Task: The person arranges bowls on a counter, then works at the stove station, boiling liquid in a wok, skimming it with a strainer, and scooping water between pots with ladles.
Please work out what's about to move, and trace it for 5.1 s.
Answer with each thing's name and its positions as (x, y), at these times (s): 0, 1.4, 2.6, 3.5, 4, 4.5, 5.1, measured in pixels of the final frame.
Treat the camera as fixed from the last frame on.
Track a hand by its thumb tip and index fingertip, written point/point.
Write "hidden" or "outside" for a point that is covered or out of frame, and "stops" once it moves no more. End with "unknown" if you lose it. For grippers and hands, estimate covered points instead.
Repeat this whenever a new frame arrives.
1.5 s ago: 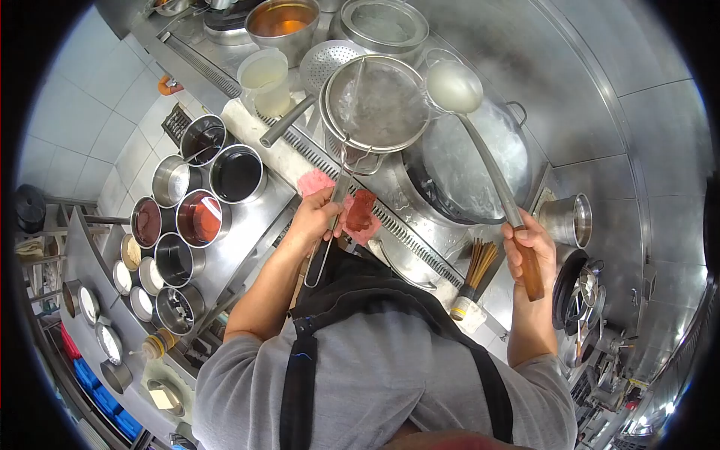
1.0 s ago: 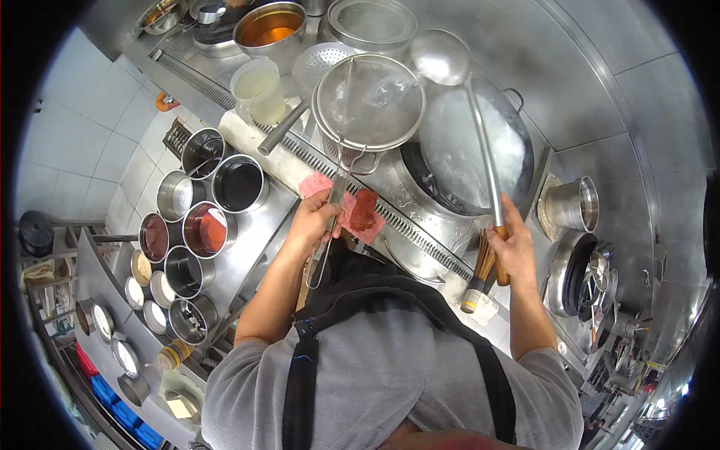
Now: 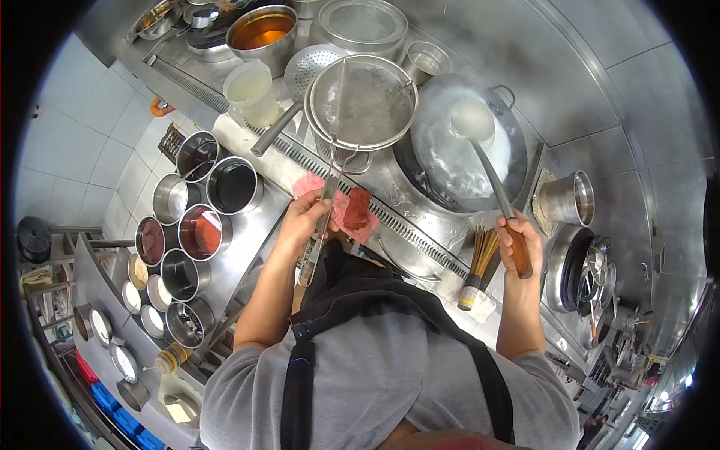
steel ladle with wooden handle: (486, 164) (498, 178) (437, 127) (482, 182) (482, 154) (442, 126) (495, 140)
left hand: (328, 201)/(334, 196) (306, 194)/(319, 194) (287, 296)/(287, 298) (277, 278)/(279, 285) (281, 280)/(282, 284) (282, 281)/(283, 286) (312, 208)/(322, 199)
right hand: (515, 221)/(504, 207) (492, 234)/(497, 218) (487, 220)/(475, 187) (491, 225)/(486, 216) (518, 207)/(502, 194) (492, 205)/(478, 179) (492, 226)/(505, 196)

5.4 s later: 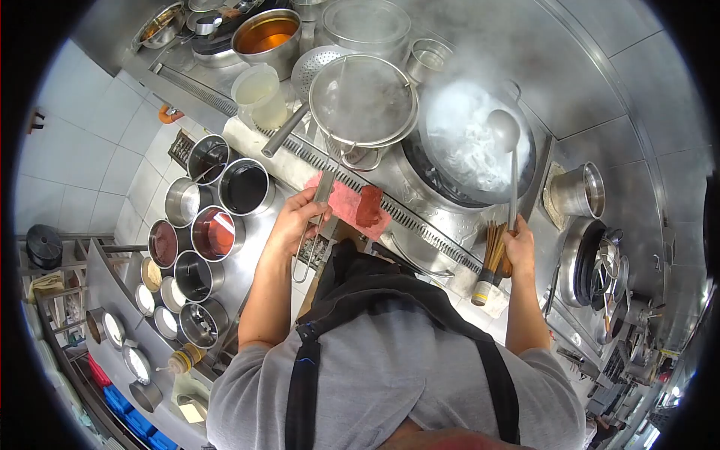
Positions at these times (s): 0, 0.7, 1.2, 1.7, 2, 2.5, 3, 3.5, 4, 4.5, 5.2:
steel ladle with wooden handle: (514, 174) (492, 153) (451, 124) (522, 136) (520, 179) (487, 168) (470, 126) (500, 111) (559, 130) (548, 137) (590, 166)
dark red cloth: (369, 206) (369, 206) (373, 201) (344, 237) (319, 255) (290, 298) (303, 291) (363, 262) (449, 184) (444, 184) (455, 223)
black wok: (469, 139) (469, 139) (469, 139) (469, 139) (469, 139) (469, 139) (469, 139) (469, 139) (472, 139) (471, 139) (498, 168)
left hand: (323, 204)/(331, 200) (335, 224)/(336, 222) (374, 211)/(362, 198) (348, 236)/(352, 224) (323, 255)/(325, 246) (295, 297)/(296, 298) (308, 292)/(307, 291) (372, 266)/(369, 251) (455, 170)/(454, 182) (450, 183)/(448, 180) (459, 220)/(458, 219)
right hand: (509, 232)/(520, 211) (528, 206)/(511, 194) (506, 193)/(486, 169) (523, 214)/(531, 185) (514, 232)/(519, 219) (518, 212)/(506, 206) (523, 194)/(504, 175) (527, 199)/(531, 166) (562, 178)/(565, 162) (555, 181)/(556, 164) (598, 239)/(599, 213)

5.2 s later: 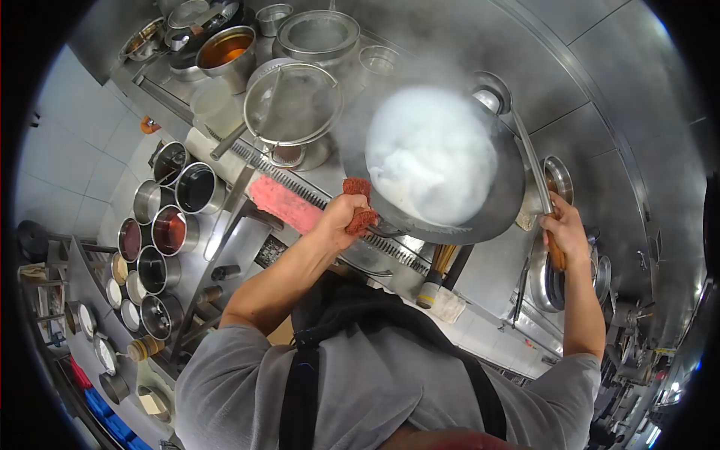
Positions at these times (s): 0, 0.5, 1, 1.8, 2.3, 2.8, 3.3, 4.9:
steel ladle with wooden handle: (525, 141) (491, 133) (454, 104) (447, 69) (457, 32) outside (504, 30) (401, 218)
long-handled mesh strainer: (290, 110) (290, 110) (290, 110) (290, 110) (290, 110) (290, 110) (290, 110) (301, 85)
dark red cloth: (360, 208) (265, 216) (228, 216) (243, 208) (262, 207) (277, 193) (336, 186) (260, 222)
black wok: (434, 161) (387, 164) (363, 150) (380, 133) (383, 114) (402, 86) (432, 101) (414, 136)
left hand: (366, 206)/(367, 206) (271, 213)/(279, 206) (234, 210)/(241, 201) (248, 194)/(253, 190) (265, 194)/(274, 191) (278, 182)/(288, 176) (335, 187)/(345, 182) (261, 223)/(251, 206)
right hand: (544, 221)/(547, 194) (510, 247)/(518, 209) (475, 223)/(488, 177) (482, 166)/(481, 146) (495, 97)/(485, 64) (499, 9)/outside (583, 128)/(563, 73) (259, 177)/(257, 170)

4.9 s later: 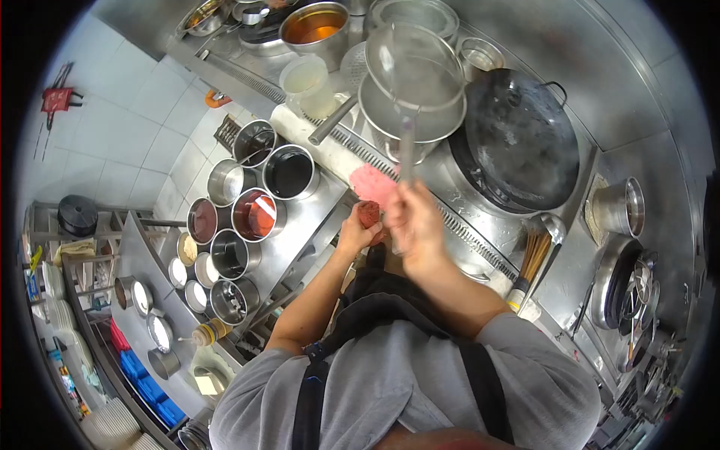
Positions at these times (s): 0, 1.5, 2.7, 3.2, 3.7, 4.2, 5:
steel ladle with wooden handle: (548, 250) (568, 275) outside (437, 6) (508, 12) (552, 41) (433, 3)
long-handled mesh strainer: (413, 74) (622, 247) (587, 150) (556, 144) (521, 131) (517, 143) (526, 140)
dark red cloth: (370, 218) (397, 204) stops
left hand: (371, 219)/(361, 200) (538, 333)/(525, 333) (402, 66)/(393, 54) (402, 35)/(399, 36) (425, 15)/(424, 19) (417, 58)/(424, 54) (398, 10)/(396, 11)
right hand: (405, 184)/(398, 174) (581, 325)/(585, 316) (560, 257)/(559, 249) (521, 241)/(522, 231) (504, 221)/(501, 214) (504, 235)/(501, 231) (501, 236)/(498, 232)

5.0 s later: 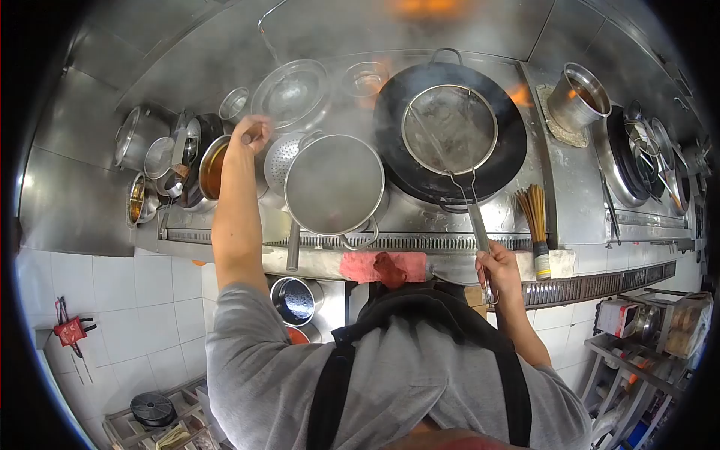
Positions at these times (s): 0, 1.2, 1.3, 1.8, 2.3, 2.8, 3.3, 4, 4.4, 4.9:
steel ladle with wooden handle: (273, 109) (293, 88) (272, 98) (274, 111) (287, 108) (342, 119) (263, 109) (268, 108) (321, 115) (297, 93)
long-handled mesh strainer: (450, 135) (443, 145) (444, 142) (451, 138) (441, 137) (442, 140) (449, 139) (441, 135) (431, 133) (439, 144)
left hand: (264, 118)/(263, 121) (273, 148)/(271, 124) (266, 140)/(260, 125) (265, 121)/(265, 125) (261, 130)/(274, 130) (305, 173)/(308, 152) (269, 133)/(263, 125) (251, 119)/(256, 120) (271, 148)/(287, 146) (273, 157)/(272, 130)

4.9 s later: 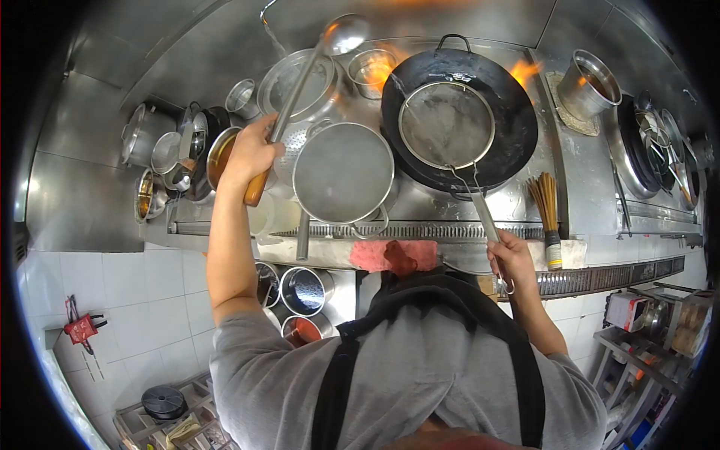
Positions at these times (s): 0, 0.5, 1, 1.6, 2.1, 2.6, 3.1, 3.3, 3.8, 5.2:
steel ladle with wooden handle: (302, 81) (282, 100) (279, 100) (337, 107) (271, 90) (272, 107) (282, 108) (310, 113) (308, 85) (314, 105)
long-handled mesh strainer: (448, 130) (451, 118) (448, 119) (445, 124) (453, 130) (451, 127) (437, 124) (432, 121) (453, 128) (433, 117)
left hand: (279, 147)/(277, 120) (277, 117)/(279, 120) (257, 109)/(263, 111) (287, 160)/(302, 146) (266, 127)/(261, 114) (259, 109)/(260, 112) (249, 130)/(265, 128) (259, 144)/(279, 137) (288, 154)/(287, 128) (260, 138)/(284, 135)
right hand: (490, 243)/(486, 241) (492, 240)/(487, 233) (489, 232)/(485, 231) (487, 236)/(482, 232) (492, 253)/(488, 248) (491, 248)/(487, 241) (483, 233)/(479, 231) (478, 230)/(475, 228) (491, 247)/(487, 243) (477, 226)/(475, 225)

